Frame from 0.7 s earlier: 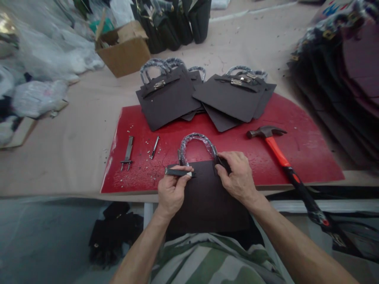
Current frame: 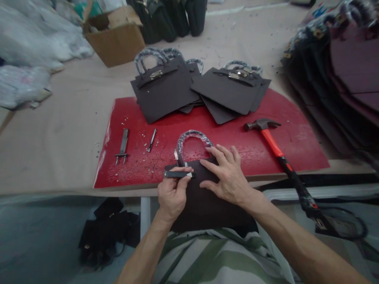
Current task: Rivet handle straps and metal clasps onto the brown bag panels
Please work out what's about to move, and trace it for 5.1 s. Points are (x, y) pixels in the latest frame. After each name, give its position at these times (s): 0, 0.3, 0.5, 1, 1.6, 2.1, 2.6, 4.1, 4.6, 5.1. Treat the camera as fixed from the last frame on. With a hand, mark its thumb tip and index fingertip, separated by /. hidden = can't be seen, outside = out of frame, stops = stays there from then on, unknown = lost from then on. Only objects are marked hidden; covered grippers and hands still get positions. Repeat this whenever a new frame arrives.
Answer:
brown bag panel with wrapped handle: (204, 199) (201, 199) (201, 197) (201, 198) (202, 199) (209, 198) (209, 198) (209, 198) (208, 200) (202, 191)
claw hammer with orange and black handle: (281, 159) (281, 159) (281, 159) (281, 159) (281, 159) (286, 158) (294, 168) (280, 164) (264, 157) (264, 157)
flat steel slot punch: (179, 174) (180, 173) (181, 172) (181, 171) (189, 171) (192, 169) (195, 168) (195, 169) (193, 172) (191, 177)
left hand: (187, 175)/(186, 169) (187, 175)/(185, 169) (189, 175)/(187, 169) (189, 173)/(187, 167) (194, 172)/(198, 170) (196, 171)/(198, 170) (196, 172)/(200, 170) (197, 173)/(200, 170) (197, 174)/(200, 171) (195, 176)/(198, 172)
right hand: (201, 182)/(201, 163) (200, 182)/(199, 162) (200, 183)/(200, 161) (199, 185)/(201, 162) (200, 185)/(201, 163) (269, 157)/(276, 150) (274, 162)/(280, 162) (266, 156)/(270, 168) (208, 178)/(208, 161) (206, 182)/(207, 160)

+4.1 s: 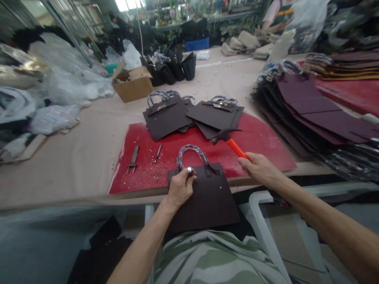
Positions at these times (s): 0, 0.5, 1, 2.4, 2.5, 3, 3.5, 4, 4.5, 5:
claw hammer with orange and black handle: (250, 163) (244, 162) (244, 162) (244, 162) (244, 162) (248, 164) (244, 179) (257, 165) (241, 161) (241, 161)
flat steel slot punch: (190, 172) (189, 173) (187, 177) (191, 173) (191, 172) (195, 170) (196, 171) (196, 169) (195, 171) (143, 157)
left hand: (192, 175)/(194, 173) (191, 175)/(194, 172) (190, 176)/(192, 173) (194, 173)/(197, 172) (195, 173)/(197, 171) (197, 174)/(199, 172) (197, 174)/(199, 173) (196, 174)/(199, 172) (196, 175)/(199, 172) (149, 161)/(148, 162)
right hand: (239, 158)/(244, 166) (201, 180)/(200, 166) (200, 185)/(200, 166) (202, 184)/(200, 166) (209, 176)/(208, 161) (242, 164)/(245, 164) (245, 175)/(255, 184) (245, 167)/(254, 177) (208, 173)/(206, 159) (199, 182)/(197, 164)

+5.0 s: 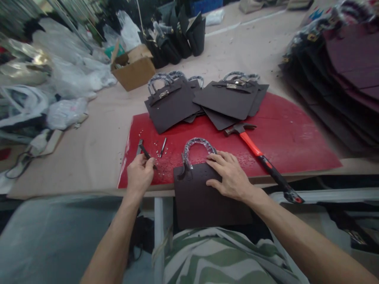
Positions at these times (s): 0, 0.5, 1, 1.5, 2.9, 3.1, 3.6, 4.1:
claw hammer with orange and black handle: (262, 159) (262, 159) (262, 159) (262, 159) (263, 163) (270, 161) (284, 187) (274, 158)
flat steel slot punch: (146, 154) (146, 145) (146, 150) (146, 154) stops
thin round hole punch: (163, 147) (163, 147) (163, 143) (192, 162) (203, 169) stops
left hand: (153, 158)/(152, 158) (148, 149)/(148, 150) (162, 145)/(161, 147) (195, 165)/(195, 163) (203, 171)/(207, 171) stops
right hand: (207, 181)/(205, 161) (208, 177)/(206, 161) (206, 181)/(205, 162) (206, 181)/(205, 162) (249, 158)/(254, 158) (259, 150)/(260, 162) (265, 183)/(274, 195) (262, 153)/(263, 157)

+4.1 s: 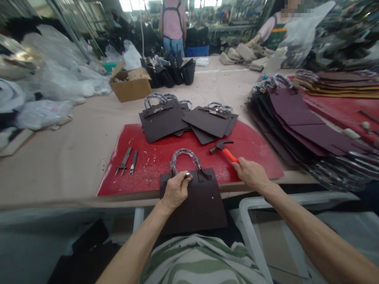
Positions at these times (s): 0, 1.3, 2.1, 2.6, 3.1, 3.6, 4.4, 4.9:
brown bag panel with metal clasp: (162, 122) (162, 122) (162, 122) (162, 122) (166, 123) (159, 122) (198, 199) (198, 202)
thin round hole punch: (188, 176) (161, 155) stops
left hand: (187, 177)/(190, 176) (177, 166)/(172, 164) unknown

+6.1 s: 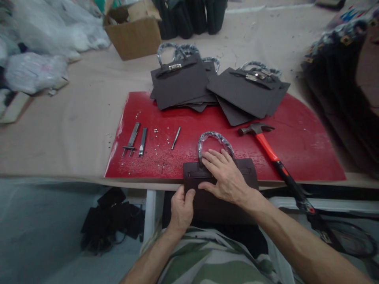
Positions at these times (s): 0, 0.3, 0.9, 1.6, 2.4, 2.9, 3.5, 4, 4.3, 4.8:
brown bag panel with metal clasp: (220, 192) (220, 191) (221, 189) (227, 192) (224, 193) (223, 189) (221, 184) (225, 188) (229, 194) (230, 193)
two-pronged steel punch: (132, 139) (132, 139) (132, 139) (133, 135) (172, 163) (172, 167) (173, 169) (179, 165) (179, 168) (177, 162)
left hand: (192, 188)/(194, 188) (192, 188)/(194, 188) (190, 189)/(191, 191) (139, 138)/(133, 142) (179, 166)/(176, 160) (183, 170)/(179, 163) (183, 173)/(183, 168) (187, 172)/(191, 167) (188, 172)/(189, 168) (186, 169)/(187, 164)
right hand: (200, 184)/(201, 160) (200, 182)/(201, 159) (200, 183)/(196, 163) (202, 178)/(197, 160) (200, 184)/(196, 162) (199, 185)/(195, 161) (200, 185)/(196, 163) (201, 182)/(198, 155) (202, 177)/(200, 157) (201, 180)/(200, 159)

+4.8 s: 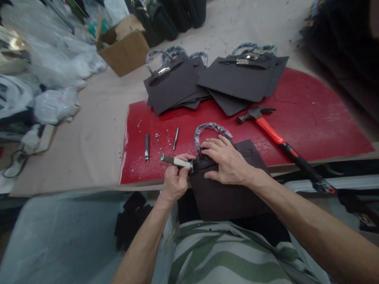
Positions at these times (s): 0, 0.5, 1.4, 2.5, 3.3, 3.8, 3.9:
two-pronged steel punch: (178, 162) (178, 165) (181, 158) (178, 162) (182, 163) (177, 171) (176, 172)

